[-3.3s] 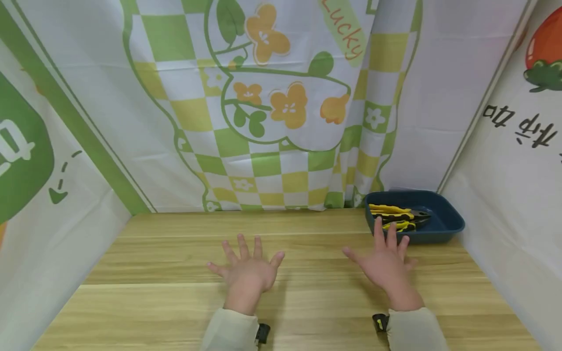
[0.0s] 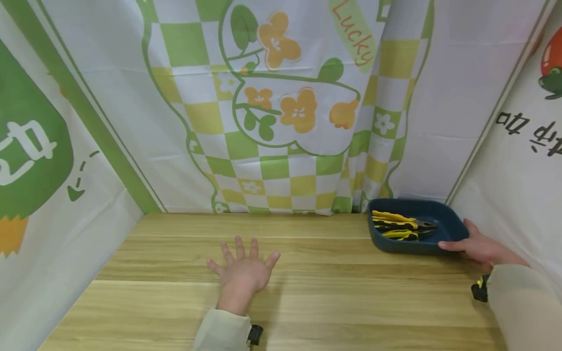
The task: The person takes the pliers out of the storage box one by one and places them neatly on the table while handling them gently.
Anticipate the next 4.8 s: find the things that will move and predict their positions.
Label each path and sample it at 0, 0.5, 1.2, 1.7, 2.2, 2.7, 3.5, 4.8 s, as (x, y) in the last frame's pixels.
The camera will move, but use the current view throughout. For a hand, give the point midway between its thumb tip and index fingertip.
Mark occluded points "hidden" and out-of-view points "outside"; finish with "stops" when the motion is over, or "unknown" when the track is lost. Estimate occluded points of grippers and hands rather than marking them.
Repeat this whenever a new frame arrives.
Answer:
dark blue storage box: (418, 226) (412, 228) (410, 228) (405, 230) (398, 236) (388, 242) (365, 258) (338, 281)
left hand: (260, 243) (260, 243) (258, 246) (253, 245) (252, 246) (250, 245) (247, 246) (235, 247)
right hand: (442, 229) (437, 232) (433, 228) (428, 231) (420, 236) (412, 241) (393, 257) (372, 279)

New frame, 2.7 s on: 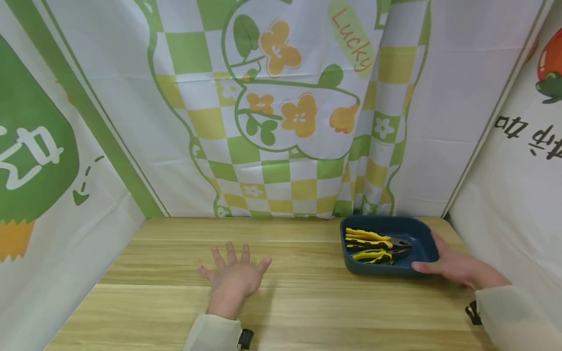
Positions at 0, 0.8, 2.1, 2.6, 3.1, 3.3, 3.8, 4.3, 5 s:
dark blue storage box: (389, 246) (366, 261) (339, 284) (337, 286) (332, 298) stops
left hand: (251, 248) (248, 250) (237, 250) (234, 251) (232, 252) (232, 252) (232, 251) (246, 244) (272, 251)
right hand: (413, 244) (394, 260) (373, 282) (372, 283) (369, 292) stops

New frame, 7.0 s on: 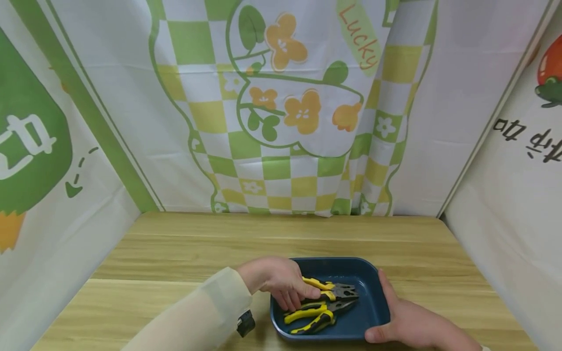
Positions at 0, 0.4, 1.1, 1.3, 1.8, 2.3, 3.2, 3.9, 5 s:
yellow and black needle-nose pliers: (322, 312) (322, 312) (324, 312) (326, 312) (330, 327) (331, 326) (334, 315) (337, 293) (316, 256)
left hand: (304, 293) (304, 292) (305, 292) (303, 296) (302, 307) (307, 312) (309, 306) (312, 292) (298, 263)

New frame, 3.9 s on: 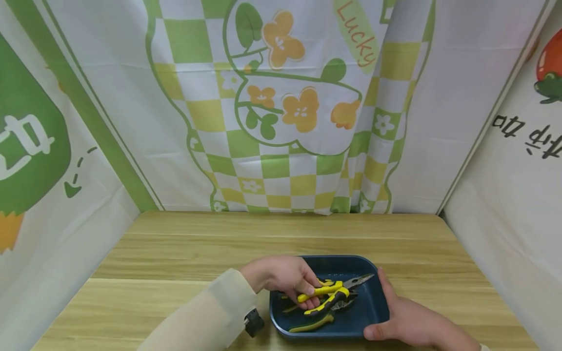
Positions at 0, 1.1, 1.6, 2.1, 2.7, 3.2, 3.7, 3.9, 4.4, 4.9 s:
yellow and black needle-nose pliers: (336, 291) (315, 254) (281, 238) (239, 252) (227, 267) stops
left hand: (311, 290) (297, 261) (267, 248) (225, 263) (211, 275) (215, 276) (213, 277) (214, 277) (214, 280) (230, 275)

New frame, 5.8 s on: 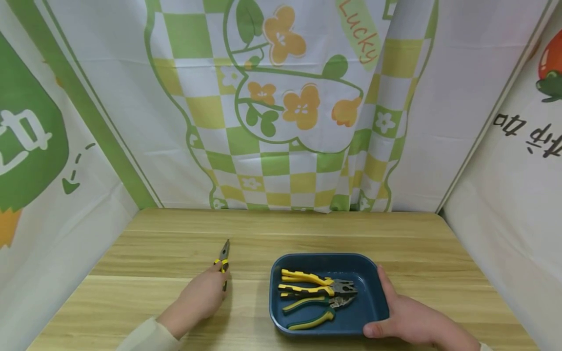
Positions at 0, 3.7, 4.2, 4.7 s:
yellow and black needle-nose pliers: (222, 265) hidden hidden (92, 280)

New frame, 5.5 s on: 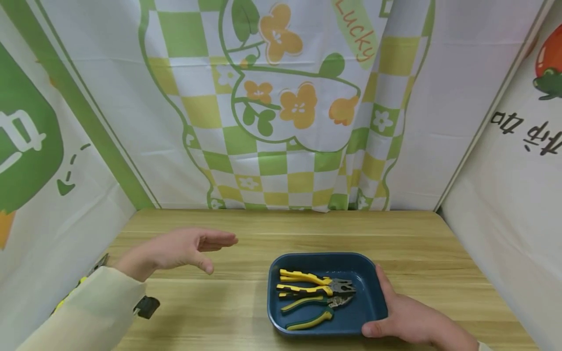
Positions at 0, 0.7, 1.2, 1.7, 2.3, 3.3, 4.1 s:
left hand: (221, 248) (282, 262) (300, 271) (302, 275) (305, 270) (307, 265) (299, 282)

